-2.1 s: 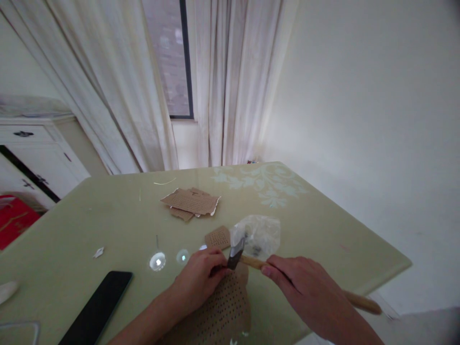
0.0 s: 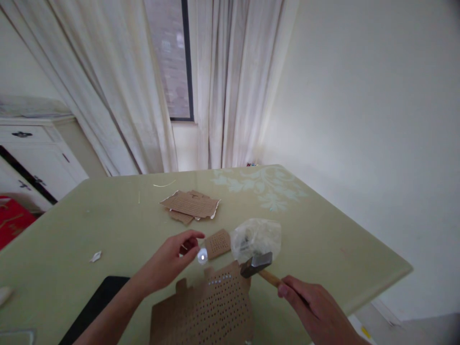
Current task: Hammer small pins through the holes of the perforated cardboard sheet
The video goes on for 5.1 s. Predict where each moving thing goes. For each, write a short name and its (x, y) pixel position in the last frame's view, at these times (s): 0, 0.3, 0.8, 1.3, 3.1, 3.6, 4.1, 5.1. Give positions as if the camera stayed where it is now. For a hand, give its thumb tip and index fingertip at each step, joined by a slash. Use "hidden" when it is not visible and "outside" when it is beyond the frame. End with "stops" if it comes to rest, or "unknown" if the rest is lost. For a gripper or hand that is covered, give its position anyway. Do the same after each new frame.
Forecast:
wooden-handled hammer: (275, 282) (276, 283) (274, 284) (274, 265) (251, 239) (239, 249) (228, 254) (228, 254)
large perforated cardboard sheet: (203, 312) (212, 314) (211, 316) (214, 316) hidden hidden (209, 296) (208, 250)
small metal pin: (202, 241) (236, 264) (233, 267) (237, 269) hidden hidden hidden hidden
left hand: (198, 244)/(200, 242) (234, 265)/(233, 268) (231, 269)/(232, 273) (232, 271)/(236, 279) unknown
right hand: (278, 283)/(282, 304) (279, 285)/(283, 306) (277, 286)/(281, 307) (274, 267)/(278, 285) (251, 241)/(245, 239) (246, 243)/(241, 246) (252, 260)/(251, 251) (217, 222)/(226, 218)

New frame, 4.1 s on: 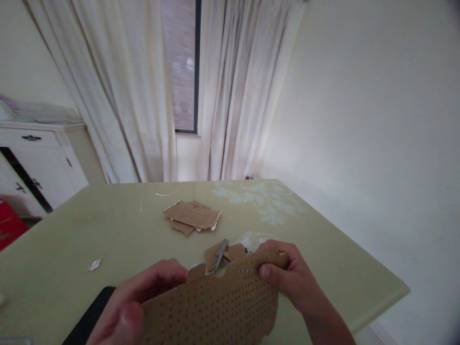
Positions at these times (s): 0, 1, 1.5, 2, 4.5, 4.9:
large perforated cardboard sheet: (212, 307) (207, 254) (196, 270) (203, 243) (195, 271) (203, 237)
left hand: (139, 298)/(181, 276) (204, 230)/(213, 227) (196, 246)/(209, 234) (186, 220)/(190, 206) unknown
right hand: (256, 269)/(254, 261) (224, 231)/(231, 228) (216, 238)/(224, 233) (223, 219)/(229, 217) (217, 237)/(221, 230) (231, 213)/(235, 213)

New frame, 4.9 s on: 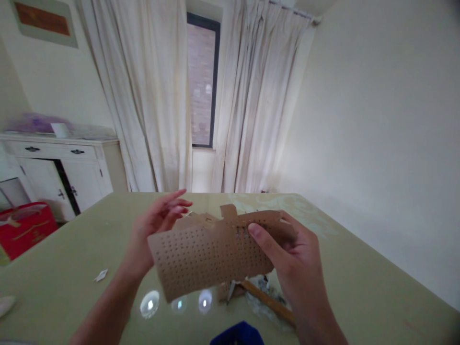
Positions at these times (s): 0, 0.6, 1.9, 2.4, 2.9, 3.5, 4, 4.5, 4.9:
large perforated cardboard sheet: (216, 252) (221, 238) (213, 271) (201, 299) (207, 275) (222, 264) (221, 272) (219, 279) (254, 226)
left hand: (181, 208)/(184, 193) (208, 311)/(237, 284) (192, 229)/(200, 221) unknown
right hand: (250, 224)/(254, 225) (237, 227)/(238, 232) (258, 223)/(260, 224) (236, 241)/(235, 243) (256, 219)/(255, 219) (247, 229)/(248, 229) (237, 241)/(234, 235) (234, 239)/(230, 231) (278, 206)/(278, 205)

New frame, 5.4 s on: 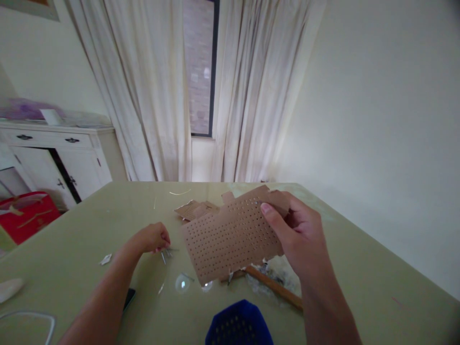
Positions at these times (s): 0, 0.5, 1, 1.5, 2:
large perforated cardboard sheet: (231, 238) (213, 290) (225, 286) (228, 248) (233, 261)
right hand: (262, 203)/(261, 205) (243, 227)/(238, 220) (234, 234)/(234, 226) (250, 212)/(249, 207) (240, 228)/(230, 217)

